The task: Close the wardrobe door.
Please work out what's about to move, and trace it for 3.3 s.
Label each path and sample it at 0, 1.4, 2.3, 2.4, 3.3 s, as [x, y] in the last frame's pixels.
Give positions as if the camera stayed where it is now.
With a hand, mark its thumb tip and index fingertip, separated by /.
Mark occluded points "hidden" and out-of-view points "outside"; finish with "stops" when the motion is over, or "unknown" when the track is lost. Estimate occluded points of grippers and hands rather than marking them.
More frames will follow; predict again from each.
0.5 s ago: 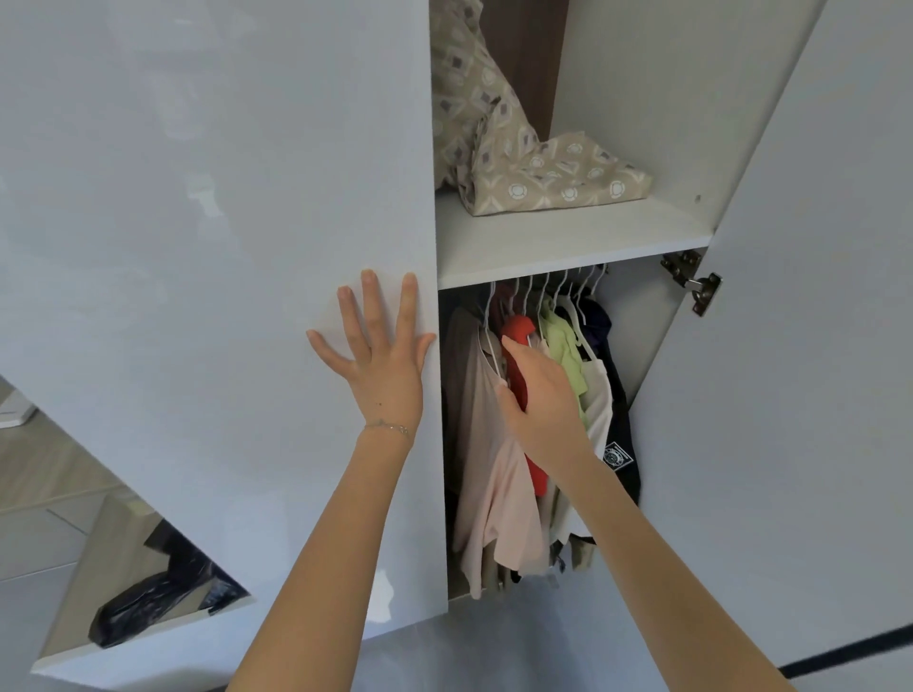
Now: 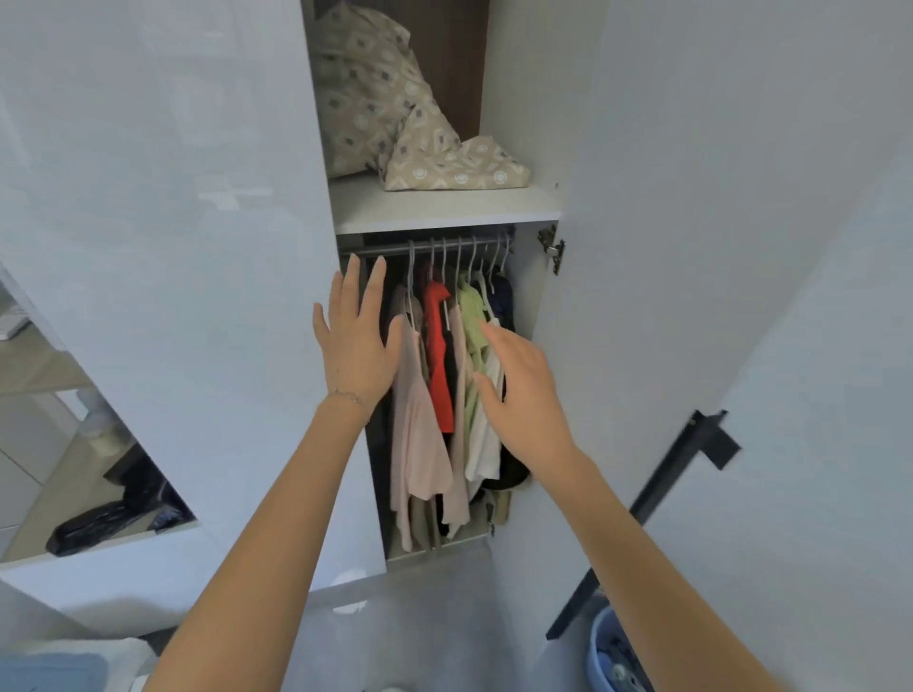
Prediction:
glossy white wardrobe door with black handle: [671, 278] [511, 267] [468, 233] [465, 232] [446, 231]
left hand: [394, 314]/[377, 265] [382, 364]/[360, 316] [304, 297]/[288, 246] [305, 296]/[288, 245] [282, 318]/[260, 265]
right hand: [482, 374]/[484, 323] [465, 368]/[474, 307] [362, 283]/[358, 243] [363, 284]/[358, 243] [369, 317]/[371, 272]

